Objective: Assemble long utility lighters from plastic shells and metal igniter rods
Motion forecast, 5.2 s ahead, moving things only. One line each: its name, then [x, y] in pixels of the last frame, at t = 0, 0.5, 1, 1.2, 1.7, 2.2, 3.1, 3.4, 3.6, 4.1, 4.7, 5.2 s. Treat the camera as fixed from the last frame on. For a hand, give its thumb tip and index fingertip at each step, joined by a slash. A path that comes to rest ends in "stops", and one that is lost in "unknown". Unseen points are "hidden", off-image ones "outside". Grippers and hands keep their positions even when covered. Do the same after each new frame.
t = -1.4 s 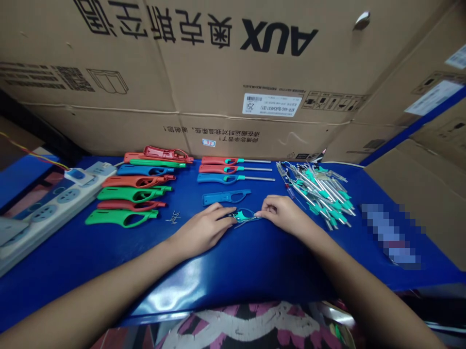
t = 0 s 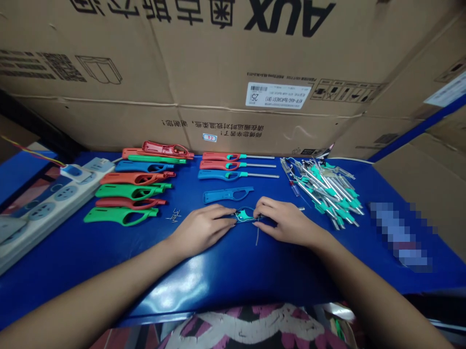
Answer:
small clear fuel tank: hidden hidden hidden hidden hidden hidden [270, 177] [227, 206] [225, 209] [220, 205] [229, 213] [229, 215]
left hand: [232, 226]/[238, 224] [233, 225]/[243, 220] [233, 223]/[241, 221] [233, 223]/[237, 218] [230, 222]/[232, 220] [232, 223]/[237, 217] [236, 216]/[236, 195] [233, 207]/[236, 204] [231, 206]/[231, 205] [229, 206]/[234, 196] [235, 217]/[237, 211] [237, 218]/[241, 214]
right hand: [257, 224]/[255, 220] [258, 223]/[256, 221] [257, 223]/[257, 223] [258, 223]/[257, 223] [303, 177]/[300, 172] [327, 179]/[324, 171] [278, 197]/[268, 174] [246, 239]/[223, 226] [249, 233]/[229, 222] [248, 225]/[244, 227] [248, 220]/[247, 222] [249, 217]/[241, 216]

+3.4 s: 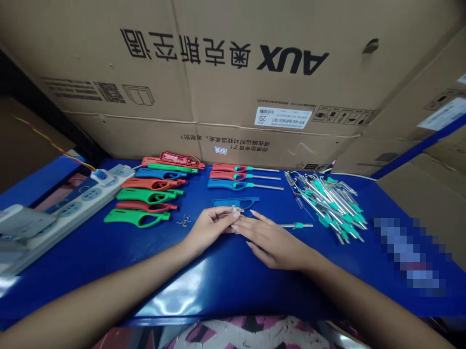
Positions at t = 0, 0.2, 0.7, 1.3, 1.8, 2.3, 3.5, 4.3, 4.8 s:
small clear fuel tank: [235, 213] [233, 216] [229, 212] [236, 220] [236, 222] stops
left hand: [242, 214]/[244, 212] [240, 213]/[239, 213] [238, 213]/[241, 204] [242, 224]/[244, 218] [244, 225]/[248, 221] [244, 225]/[249, 222] [247, 230]/[250, 224] stops
right hand: [252, 246]/[231, 231] [255, 240]/[237, 228] [254, 233]/[250, 235] [254, 228]/[253, 229] [255, 225]/[248, 224] [256, 225]/[248, 225] [255, 224]/[254, 230] stops

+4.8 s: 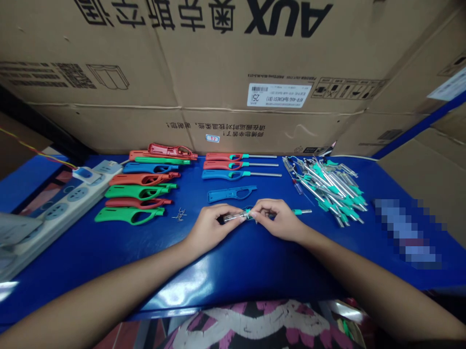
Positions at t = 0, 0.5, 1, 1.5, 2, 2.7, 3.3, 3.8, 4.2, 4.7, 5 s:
left hand: [244, 218]/[245, 215] [243, 220]/[243, 216] [244, 218]/[244, 215] [245, 221]/[245, 218] [244, 220]/[243, 215] [246, 220]/[244, 218] [235, 218]/[237, 212] [237, 223]/[236, 213] [234, 219]/[239, 214] [234, 218]/[238, 216] [234, 220]/[236, 217]
right hand: [251, 213]/[252, 220] [251, 213]/[251, 217] [250, 213]/[252, 217] [249, 216]/[252, 221] [250, 211]/[250, 217] [249, 213]/[250, 219] [260, 196]/[256, 198] [257, 201]/[252, 201] [256, 210]/[247, 206] [253, 220]/[240, 214] [253, 221]/[238, 214]

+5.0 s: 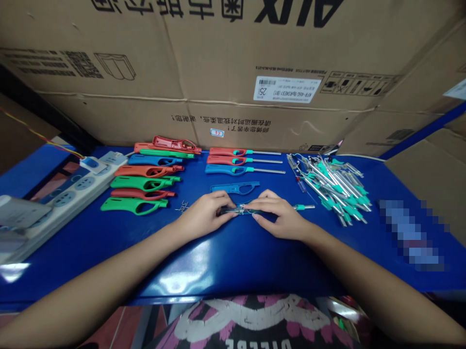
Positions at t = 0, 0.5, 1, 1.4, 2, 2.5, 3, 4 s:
left hand: [236, 214]/[238, 212] [235, 212]/[238, 211] [233, 210]/[236, 206] [241, 220]/[252, 212] [240, 220]/[253, 212] [239, 219]/[253, 212] [237, 216]/[250, 212] [218, 199]/[225, 190]
right hand: [255, 216]/[241, 209] [255, 220]/[240, 212] [260, 214]/[245, 205] [266, 213]/[263, 212] [265, 211]/[263, 212] [270, 210]/[263, 209] [273, 207]/[271, 205] [264, 211]/[267, 212]

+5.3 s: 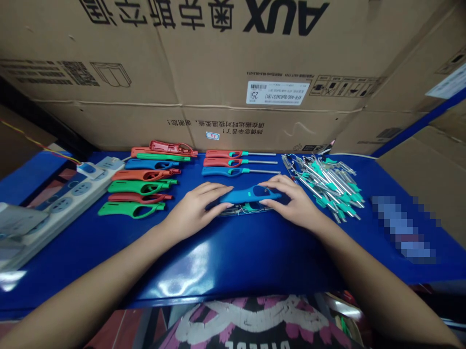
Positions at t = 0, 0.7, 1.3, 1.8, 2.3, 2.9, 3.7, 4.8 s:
blue plastic shell cover half: [248, 195] [245, 207] [244, 207] [243, 207] [242, 208] [243, 208] [243, 200] [239, 210]
left hand: [230, 206]/[235, 190] [229, 218]/[229, 207] [228, 217]/[229, 206] [228, 218]/[229, 207] [228, 217]/[228, 207] [226, 217]/[226, 209] [229, 209]/[229, 201] [244, 222]/[247, 205]
right hand: [262, 201]/[258, 187] [257, 216]/[265, 207] [261, 213]/[268, 208] [263, 212]/[265, 209] [263, 213]/[266, 210] [261, 211]/[267, 212] [262, 204]/[262, 198] [264, 207]/[253, 206]

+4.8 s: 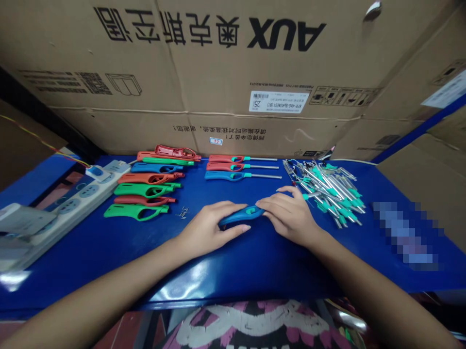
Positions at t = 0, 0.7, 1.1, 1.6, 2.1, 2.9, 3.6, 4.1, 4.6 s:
blue lighter body with metal igniter rod: [249, 214] [243, 201] [247, 205] [247, 212] [247, 220] [256, 213] [246, 221] stops
blue plastic shell cover half: [242, 213] [237, 202] [241, 207] [241, 212] [240, 220] [247, 213] [231, 224] stops
small red-handled screwdriver: hidden hidden hidden hidden hidden hidden [251, 192] [208, 201] [211, 198]
left hand: [246, 225]/[250, 209] [231, 212]/[236, 202] [235, 216]/[240, 207] [238, 220]/[242, 216] [240, 228]/[243, 223] [234, 222]/[241, 207] [230, 224]/[241, 214] [234, 230]/[241, 223] [234, 230]/[240, 221]
right hand: [266, 211]/[255, 209] [276, 196]/[273, 193] [271, 202]/[273, 201] [266, 210]/[262, 208] [263, 219]/[261, 219] [283, 203]/[279, 198] [264, 187]/[256, 187] [219, 195]/[215, 197] [219, 193]/[217, 194]

